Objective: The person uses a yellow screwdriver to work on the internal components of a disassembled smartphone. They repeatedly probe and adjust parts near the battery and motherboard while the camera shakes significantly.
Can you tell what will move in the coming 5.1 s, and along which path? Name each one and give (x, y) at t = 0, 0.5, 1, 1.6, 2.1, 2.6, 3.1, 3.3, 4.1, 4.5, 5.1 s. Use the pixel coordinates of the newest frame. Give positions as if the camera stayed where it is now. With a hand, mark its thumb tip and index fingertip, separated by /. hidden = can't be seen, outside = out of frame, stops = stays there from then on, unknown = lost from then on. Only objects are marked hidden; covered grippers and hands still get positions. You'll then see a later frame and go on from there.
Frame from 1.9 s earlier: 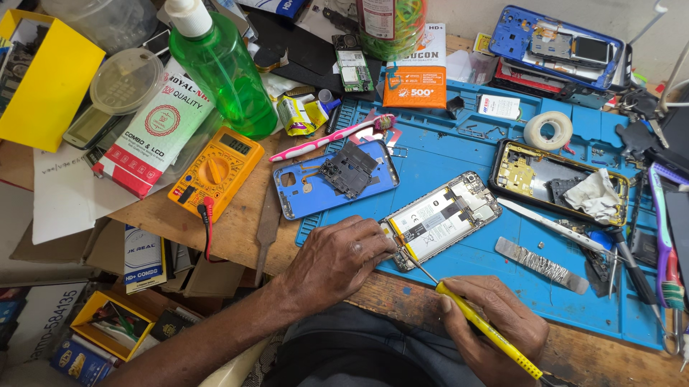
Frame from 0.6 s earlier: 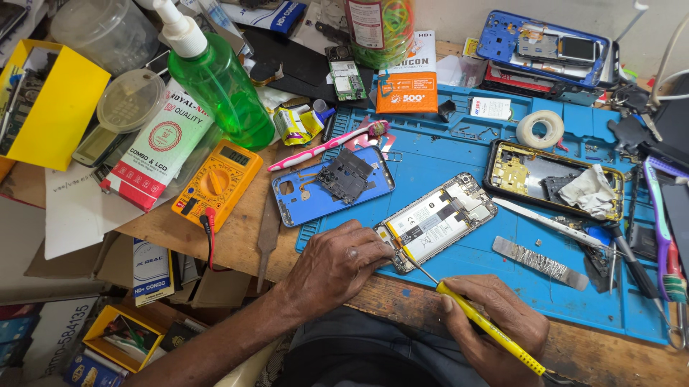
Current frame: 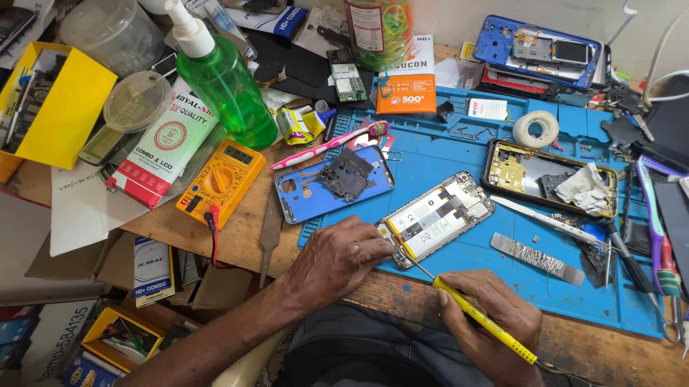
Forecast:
yellow screwdriver-like soldering tool: (469, 309) (468, 308) (502, 287) hidden hidden hidden (490, 319) (489, 311) (474, 311) stops
right hand: (441, 292)/(447, 276) (441, 292)/(447, 276) (477, 273)/(472, 260) outside outside outside (465, 307)/(469, 282) (460, 297)/(464, 280) (445, 296)/(452, 279) stops

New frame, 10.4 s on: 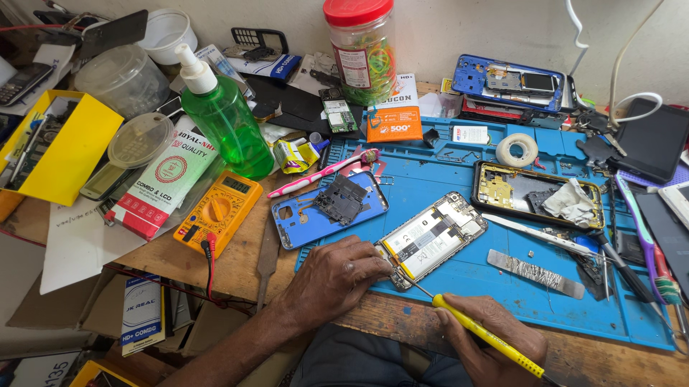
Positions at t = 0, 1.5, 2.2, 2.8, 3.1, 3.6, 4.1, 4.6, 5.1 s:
right hand: (445, 313)/(448, 293) (441, 314)/(446, 294) (441, 314)/(447, 294) (440, 313)/(445, 293) (439, 313)/(446, 293) (439, 314)/(445, 293) (437, 315)/(443, 294) (436, 318)/(444, 305) (437, 322)/(446, 307)

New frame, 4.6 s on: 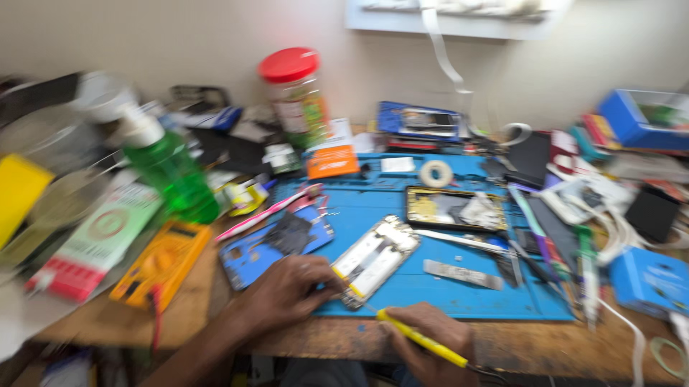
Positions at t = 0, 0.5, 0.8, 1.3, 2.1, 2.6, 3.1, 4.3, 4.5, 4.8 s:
yellow screwdriver-like soldering tool: (411, 333) (412, 333) (500, 324) hidden hidden (457, 329) (429, 339) (413, 338) stops
right hand: (388, 322)/(393, 308) (390, 326)/(395, 309) (486, 292)/(486, 269) outside outside (445, 317)/(438, 297) (403, 327)/(407, 309) (391, 327)/(395, 311) stops

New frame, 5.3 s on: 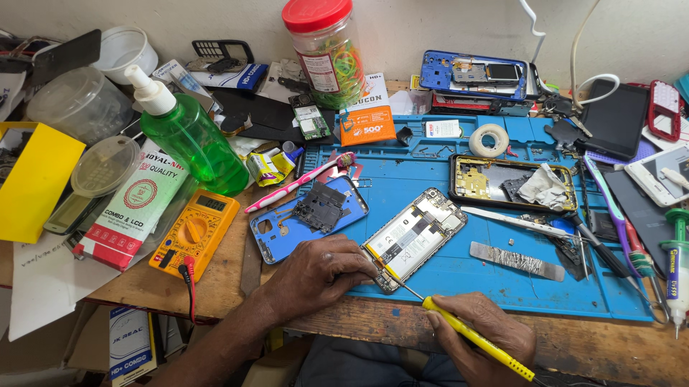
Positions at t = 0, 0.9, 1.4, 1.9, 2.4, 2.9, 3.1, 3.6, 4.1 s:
yellow screwdriver-like soldering tool: (460, 327) (450, 330) (455, 328) (451, 329) (450, 328) (460, 329) (463, 328) (479, 327) (478, 323)
right hand: (432, 314)/(440, 295) (425, 316)/(430, 299) (428, 315)/(434, 296) (425, 316)/(430, 299) (425, 316)/(432, 298) (431, 315)/(440, 296) (434, 315)/(443, 296) (452, 312)/(457, 294) (453, 309)/(458, 291)

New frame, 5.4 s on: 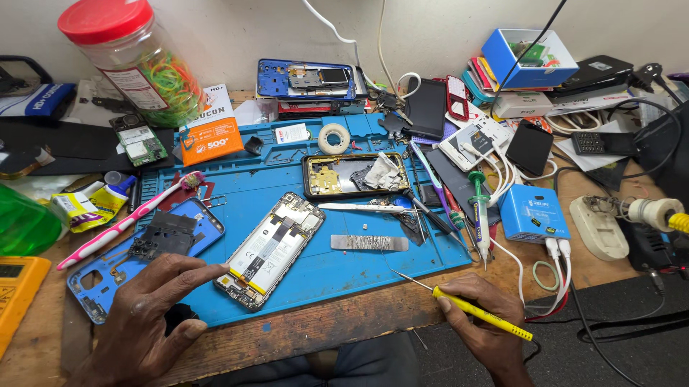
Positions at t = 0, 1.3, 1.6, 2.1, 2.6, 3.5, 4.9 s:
yellow screwdriver-like soldering tool: (465, 305) (344, 317) (343, 314) (362, 299) (357, 305) (319, 323) (317, 322)
left hand: (208, 326)/(218, 267) (222, 340)/(228, 298) (226, 335)/(231, 295) (216, 321)/(247, 288) (211, 318)/(244, 283) (200, 345)/(226, 301) (201, 344)/(225, 299)
right hand: (443, 300)/(445, 287) (324, 309)/(324, 294) (325, 308)/(324, 294) (352, 291)/(353, 280) (344, 296)/(345, 283) (298, 316)/(297, 301) (295, 315)/(295, 300)

